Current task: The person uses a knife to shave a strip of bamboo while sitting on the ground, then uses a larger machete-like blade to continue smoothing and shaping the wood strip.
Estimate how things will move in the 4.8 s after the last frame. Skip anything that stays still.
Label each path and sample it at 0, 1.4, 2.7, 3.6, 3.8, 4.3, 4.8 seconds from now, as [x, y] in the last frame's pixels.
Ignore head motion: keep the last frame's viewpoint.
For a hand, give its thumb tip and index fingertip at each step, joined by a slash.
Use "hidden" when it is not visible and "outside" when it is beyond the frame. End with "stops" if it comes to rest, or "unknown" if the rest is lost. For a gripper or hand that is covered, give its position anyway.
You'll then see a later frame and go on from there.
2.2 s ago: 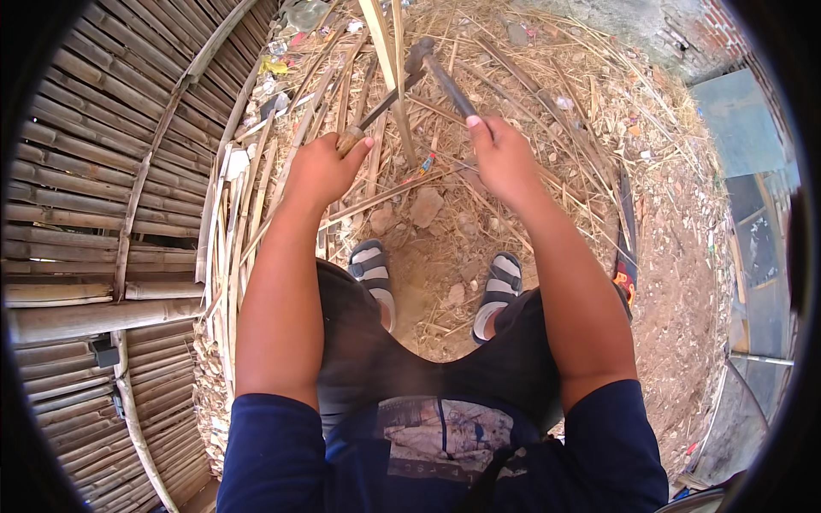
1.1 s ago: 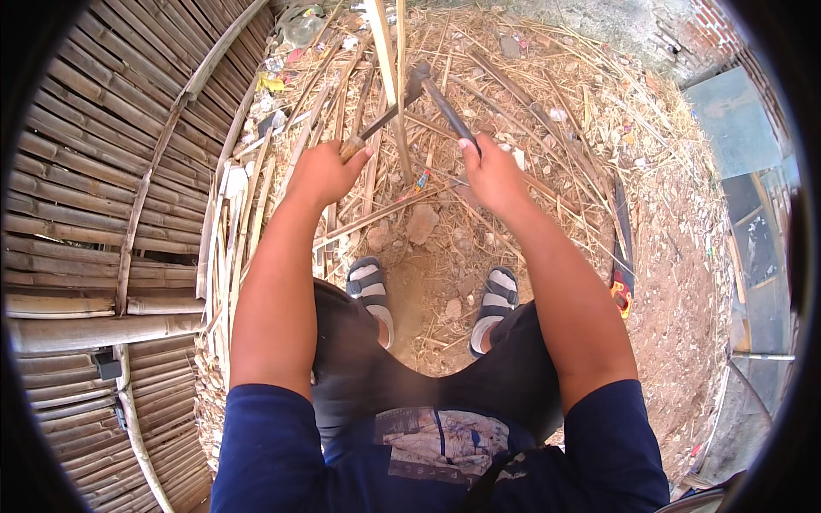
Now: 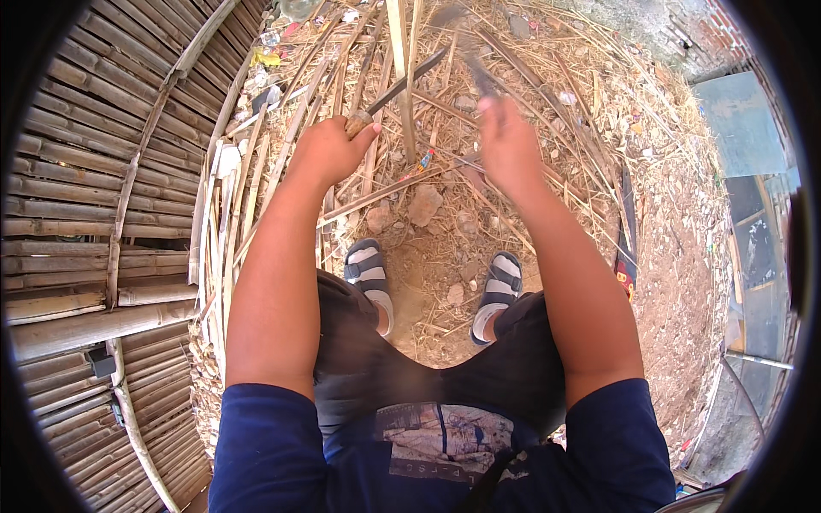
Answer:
machete with wooden handle: [391, 94] [394, 105] [391, 106] [393, 114] [396, 113] [397, 112] [388, 117]
hammer with dark handle: [475, 64] [439, 100] [438, 122] [507, 46] [445, 101] [517, 51] [496, 63]
long pale bamboo strip: [402, 67] [404, 73] [396, 78] [404, 88] [403, 84] [403, 85] [396, 84]
left hand: [379, 129]/[341, 141] [383, 140]/[348, 150] [382, 140]/[348, 149] [391, 144]/[354, 156] [391, 144]/[356, 153] [391, 145]/[359, 156] [377, 155]/[345, 157]
right hand: [483, 102]/[486, 118] [458, 126]/[466, 141] [461, 146]/[466, 161] [501, 79]/[492, 96] [469, 126]/[474, 139] [505, 86]/[496, 100] [502, 102]/[495, 123]

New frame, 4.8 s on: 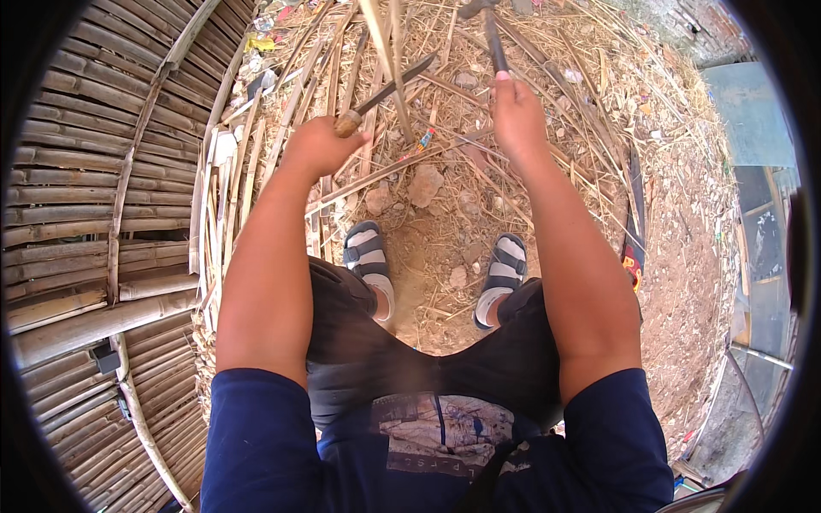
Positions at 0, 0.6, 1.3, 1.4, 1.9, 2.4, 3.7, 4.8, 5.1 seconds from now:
machete with wooden handle: [380, 96] [329, 77] [339, 104] [342, 102] [344, 108] [345, 105] [347, 122] [349, 122] [353, 126]
hammer with dark handle: [493, 36] [488, 40] [478, 27] [469, 25] [400, 82] [444, 25] [401, 94] [462, 26] [397, 97]
long pale bamboo strip: [387, 62] [347, 51] [349, 74] [350, 75] [356, 79] [353, 79] stops
left hand: [369, 135]/[337, 139] [313, 129]/[282, 139] [322, 157]/[295, 151] [323, 157]/[298, 151] [325, 155]/[303, 149] [327, 160]/[305, 154] [335, 167]/[311, 160] [333, 173]/[312, 168] [338, 179]/[320, 180]
right hand: [500, 77]/[493, 99] [497, 76]/[488, 96] [481, 61]/[475, 81] [476, 56]/[468, 74] [430, 106]/[442, 122] [442, 66]/[444, 78] [421, 117]/[437, 130] [448, 49]/[448, 70] [418, 118]/[430, 133]

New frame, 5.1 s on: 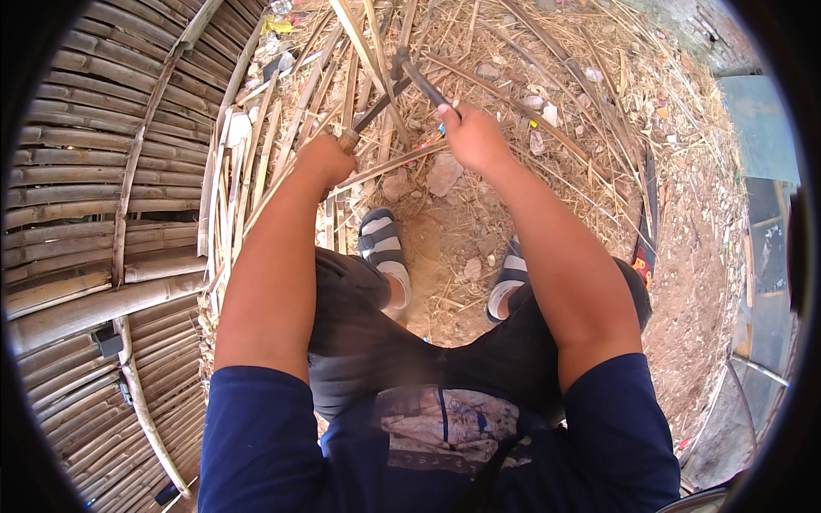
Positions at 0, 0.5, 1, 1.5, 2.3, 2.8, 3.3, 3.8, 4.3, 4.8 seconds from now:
hammer with dark handle: [422, 83] [422, 100] [467, 47] [467, 33] [456, 35] [426, 86] [419, 96] [417, 107] [451, 48] [457, 48]
long pale bamboo strip: [369, 64] [366, 73] [377, 76] [379, 75] [366, 68] [369, 71] [372, 73] [375, 76] stops
right hand: [443, 105]/[453, 122] [441, 125]/[452, 136] [462, 76]/[461, 93] [467, 57]/[465, 81] [461, 67]/[460, 81] [442, 117]/[450, 133] [437, 119]/[447, 132] [434, 132]/[447, 145] [447, 77]/[445, 95] [452, 73]/[454, 86]

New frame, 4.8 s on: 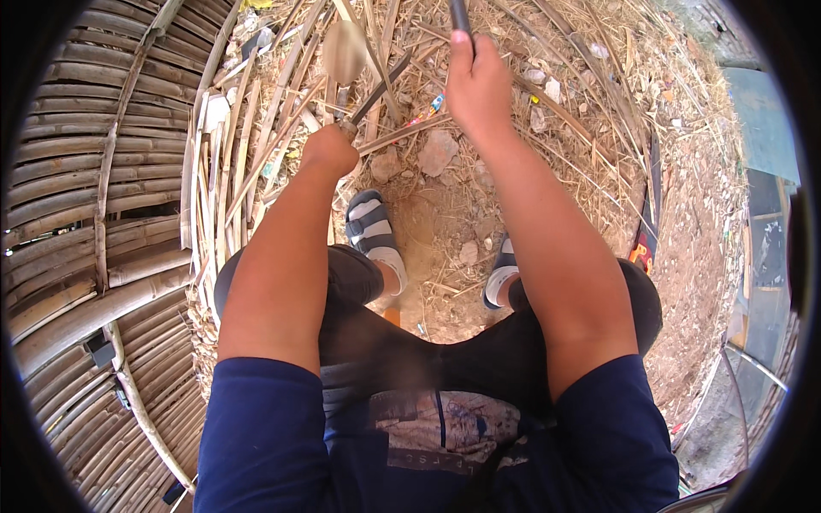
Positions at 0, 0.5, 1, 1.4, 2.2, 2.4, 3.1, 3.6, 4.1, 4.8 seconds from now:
machete with wooden handle: [375, 95] [373, 103] [376, 111] [377, 106] [376, 116] [376, 114] [380, 130] [384, 133] [383, 132] [409, 133]
hammer with dark handle: [459, 15] [418, 43] [409, 97] [472, 38] [425, 99] [435, 78] [435, 55] [432, 96] [527, 107] [522, 106]
long pale bamboo strip: [367, 51] [368, 60] [369, 59] [370, 60] [364, 57] [368, 59] [362, 63] [317, 48] [226, 102] [430, 316]
left hand: [345, 151]/[338, 144] [344, 154]/[338, 148] [347, 159]/[342, 151] [348, 158]/[342, 153] [348, 158]/[342, 152] [348, 162]/[343, 155] [352, 173]/[347, 165] [353, 176]/[350, 170] [357, 178]/[351, 168] [412, 174]/[391, 157]
right hand: [453, 42]/[455, 57] [432, 76]/[438, 95] [427, 121]/[439, 132] [455, 63]/[458, 72] [440, 118]/[452, 132] [447, 100]/[457, 116] [441, 85]/[448, 101] [443, 123]/[450, 138] [478, 113]/[492, 124] [402, 144]/[385, 161]

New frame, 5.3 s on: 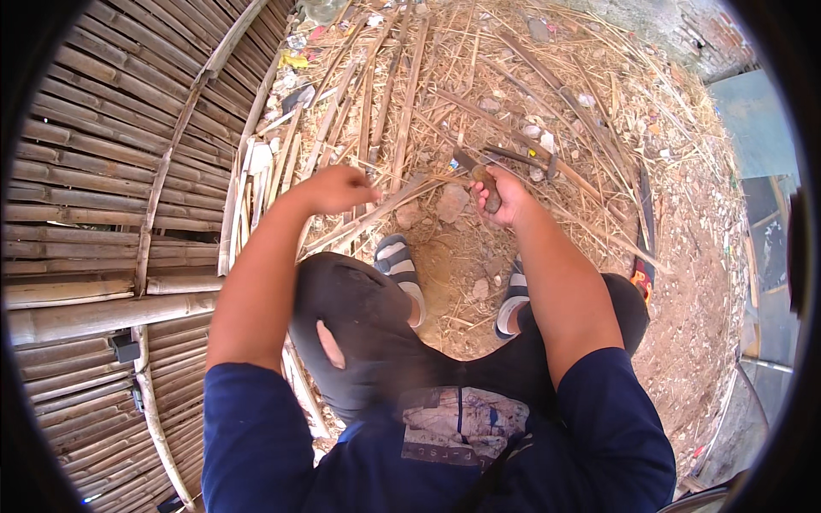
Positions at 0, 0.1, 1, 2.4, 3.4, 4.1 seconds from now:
machete with wooden handle: [464, 159] [473, 155] [505, 134] [532, 72] [574, 69] [524, 73]
long pale bamboo strip: [366, 219] [366, 219] [338, 233] [308, 183] [328, 152] [360, 162]
left hand: [378, 198]/[362, 195] [327, 205]/[315, 201] [292, 272]/[289, 264] [198, 342]/[199, 352] [219, 344]/[224, 358] [241, 336]/[247, 350]
right hand: [487, 169]/[475, 181] [501, 161]/[487, 176] [523, 156]/[536, 172] [553, 138]/[560, 128] [574, 123]/[582, 125] [559, 143]/[572, 127]

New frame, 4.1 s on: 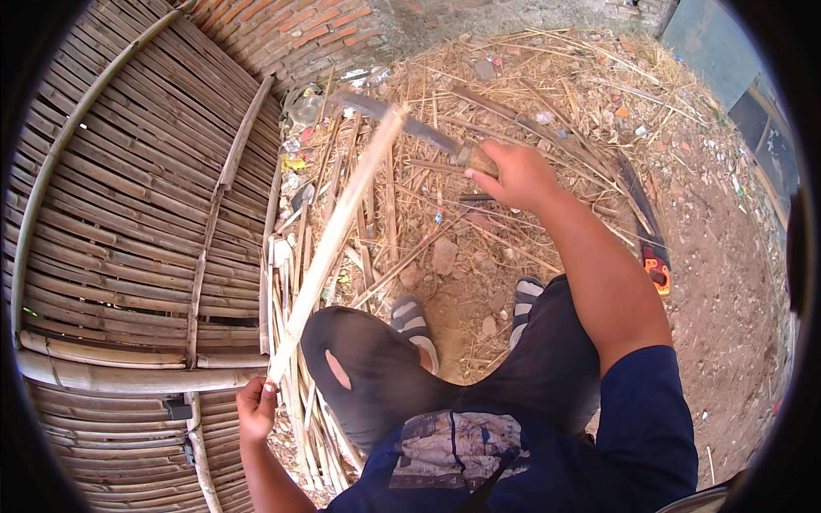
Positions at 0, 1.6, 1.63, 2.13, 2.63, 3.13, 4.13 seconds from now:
machete with wooden handle: [423, 132] [416, 106] [418, 104] [357, 217] [371, 178] [438, 95] [403, 120]
long pale bamboo strip: [331, 241] [353, 250] [354, 248] [362, 215] [364, 212] [366, 234] [372, 191]
left hand: [268, 382]/[275, 395] [296, 378]/[286, 383] [296, 378]/[286, 383] [315, 352]/[302, 361] [327, 349]/[307, 360] [313, 358]/[299, 356] [338, 302]/[309, 306]
right hand: [472, 175]/[484, 156] [479, 163]/[488, 152] [482, 161]/[491, 149] [454, 212]/[456, 192] [457, 195]/[462, 179] [502, 155]/[509, 144] [479, 174]/[483, 160]

